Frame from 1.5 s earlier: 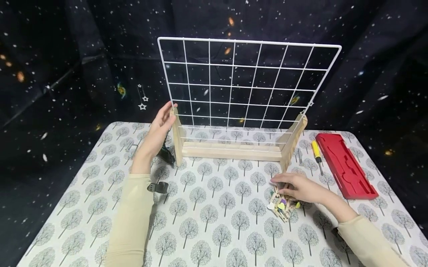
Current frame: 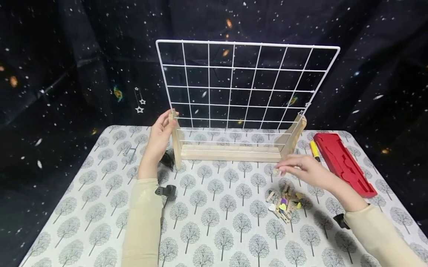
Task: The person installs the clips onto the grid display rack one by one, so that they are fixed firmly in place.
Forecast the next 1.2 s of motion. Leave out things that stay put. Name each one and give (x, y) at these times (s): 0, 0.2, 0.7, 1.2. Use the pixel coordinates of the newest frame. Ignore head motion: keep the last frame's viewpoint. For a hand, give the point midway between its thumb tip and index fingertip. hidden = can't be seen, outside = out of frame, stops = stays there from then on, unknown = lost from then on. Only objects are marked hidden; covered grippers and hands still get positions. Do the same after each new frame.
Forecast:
orange heart wooden clip: (276, 171) (261, 150) (204, 83) (160, 25)
right hand: (274, 169) (259, 150) (205, 79) (160, 19)

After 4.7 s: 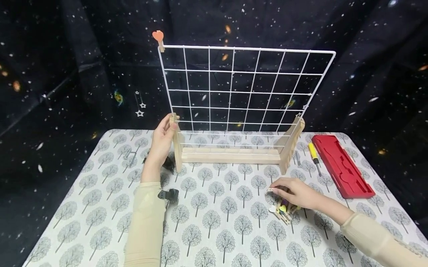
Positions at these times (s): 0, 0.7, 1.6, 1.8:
dark green heart wooden clip: (271, 191) (253, 154) (177, 42) (176, 31)
right hand: (267, 188) (249, 155) (179, 40) (175, 28)

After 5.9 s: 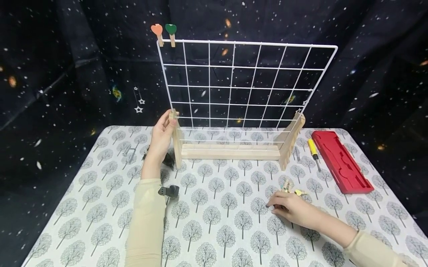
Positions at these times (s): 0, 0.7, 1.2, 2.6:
white heart wooden clip: hidden (271, 205) (241, 143) (189, 33)
right hand: (266, 207) (265, 204) (237, 141) (185, 27)

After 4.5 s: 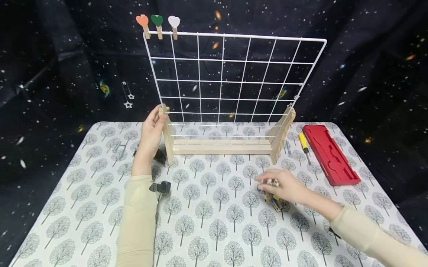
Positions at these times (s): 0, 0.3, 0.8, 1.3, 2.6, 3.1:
yellow heart wooden clip: (266, 195) (266, 195) (263, 195) (263, 192) (207, 85) (184, 6)
right hand: (254, 182) (263, 194) (259, 192) (259, 186) (204, 82) (184, 3)

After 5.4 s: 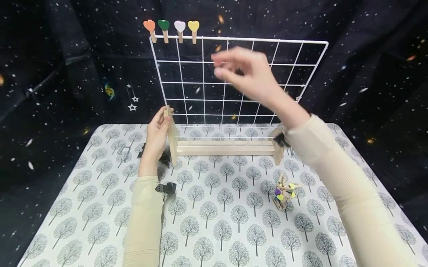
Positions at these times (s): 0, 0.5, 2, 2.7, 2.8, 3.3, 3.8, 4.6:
teal heart wooden clip: (281, 180) hidden (276, 181) (277, 180) (277, 180) (264, 151) (228, 57) (209, 27)
right hand: (213, 70) (256, 159) (270, 183) (272, 179) (273, 179) (258, 151) (226, 53) (203, 19)

